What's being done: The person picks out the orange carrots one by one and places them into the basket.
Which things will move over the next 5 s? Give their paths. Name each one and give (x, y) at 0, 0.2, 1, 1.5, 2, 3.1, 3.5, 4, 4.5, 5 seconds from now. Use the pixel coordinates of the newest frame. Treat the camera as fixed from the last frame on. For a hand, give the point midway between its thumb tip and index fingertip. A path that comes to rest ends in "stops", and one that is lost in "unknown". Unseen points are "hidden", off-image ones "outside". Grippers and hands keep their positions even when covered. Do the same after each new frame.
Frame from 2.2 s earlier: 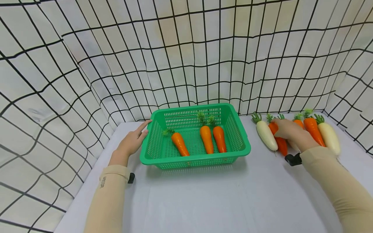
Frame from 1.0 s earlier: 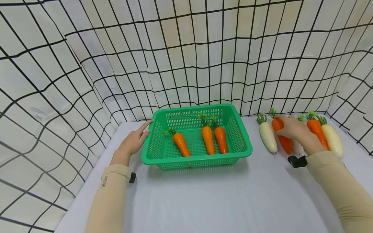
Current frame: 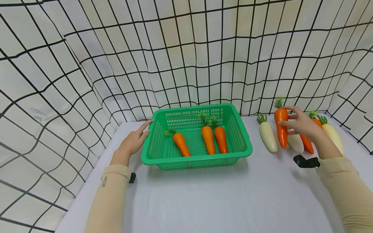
orange toy carrot: (282, 126) (277, 122) (243, 114) (222, 113) (208, 114) (195, 132) (198, 139) stops
right hand: (273, 114) (268, 110) (232, 102) (211, 102) (197, 104) (185, 122) (188, 129) (189, 129) (194, 110) (224, 104)

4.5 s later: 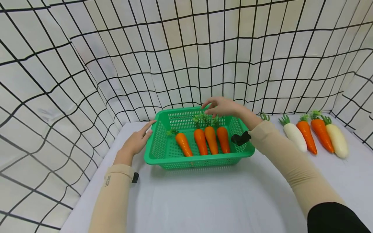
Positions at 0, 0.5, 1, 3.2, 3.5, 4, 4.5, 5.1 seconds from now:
orange toy carrot: (307, 136) (307, 136) (307, 136) (310, 131) (305, 123) (292, 117) (269, 117) (241, 112)
right hand: (196, 111) (226, 104) (263, 105) (299, 119) (295, 110) (280, 104) (259, 104) (229, 98)

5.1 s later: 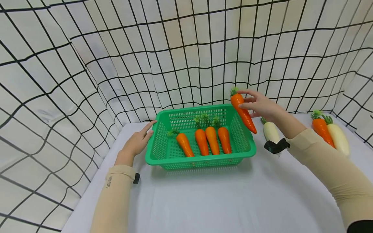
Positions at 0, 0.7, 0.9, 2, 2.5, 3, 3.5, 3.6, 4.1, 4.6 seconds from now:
orange toy carrot: (243, 112) (218, 116) (217, 118) (218, 133) (219, 137) stops
right hand: (230, 98) (206, 105) (205, 108) (207, 122) (208, 127) (208, 128) (210, 120) (211, 118) (225, 110) (256, 107)

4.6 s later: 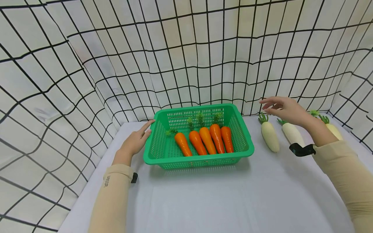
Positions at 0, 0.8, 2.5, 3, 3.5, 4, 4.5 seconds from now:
orange toy carrot: (320, 134) (320, 134) hidden hidden (306, 123) (293, 113) (274, 113)
right hand: (254, 107) (296, 112) unknown

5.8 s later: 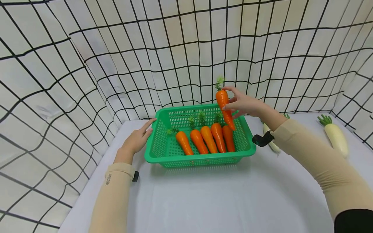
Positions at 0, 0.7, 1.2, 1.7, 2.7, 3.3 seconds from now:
orange toy carrot: (225, 108) (200, 114) (190, 124) (187, 127) (187, 137) hidden
right hand: (215, 98) (190, 105) (179, 116) (176, 120) (178, 128) unknown

